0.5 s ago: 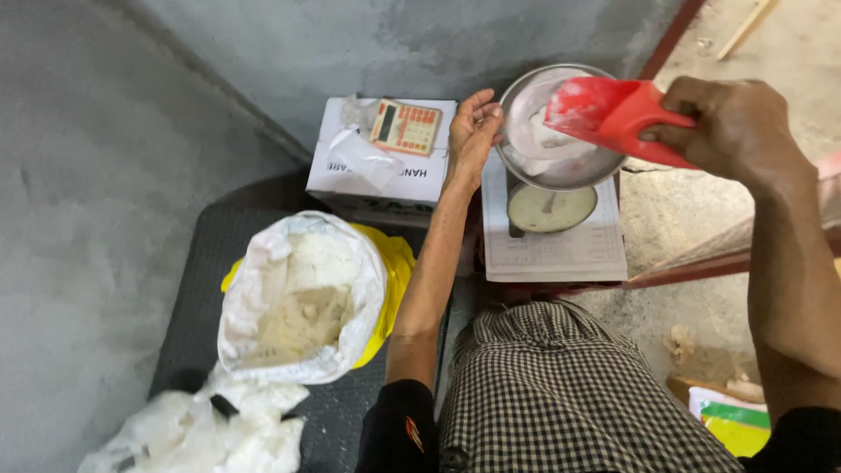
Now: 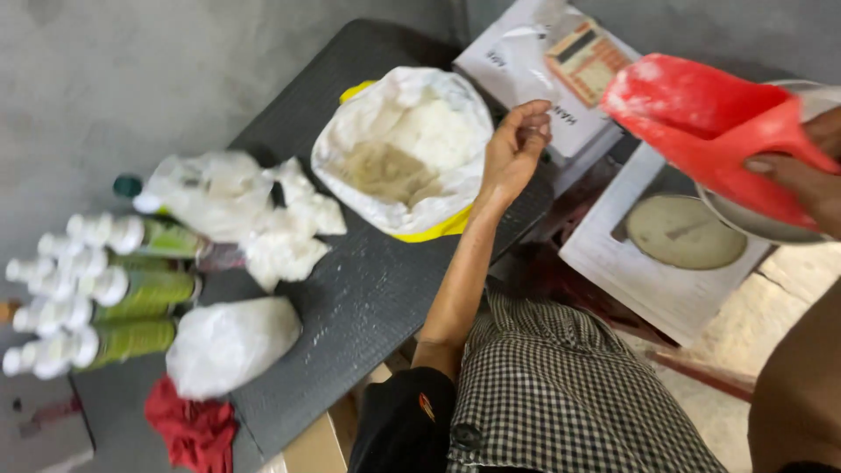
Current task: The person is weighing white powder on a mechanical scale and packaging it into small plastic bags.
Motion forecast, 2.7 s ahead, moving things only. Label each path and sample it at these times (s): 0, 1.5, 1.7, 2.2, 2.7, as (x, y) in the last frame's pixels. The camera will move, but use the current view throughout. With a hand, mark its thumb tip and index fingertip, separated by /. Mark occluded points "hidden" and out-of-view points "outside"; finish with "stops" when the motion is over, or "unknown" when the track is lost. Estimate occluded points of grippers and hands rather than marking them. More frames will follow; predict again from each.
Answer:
red plastic scoop: (716, 129) (360, 174) (357, 176) (357, 177) (368, 177)
left hand: (542, 132)/(546, 107) (320, 195)/(286, 181) (318, 197)/(284, 183) (319, 194)/(289, 179) (318, 204)/(301, 185)
right hand: (713, 154)/(741, 151) (372, 171)/(370, 162) (362, 178)/(361, 167) (362, 177)/(361, 161) (384, 177)/(375, 164)

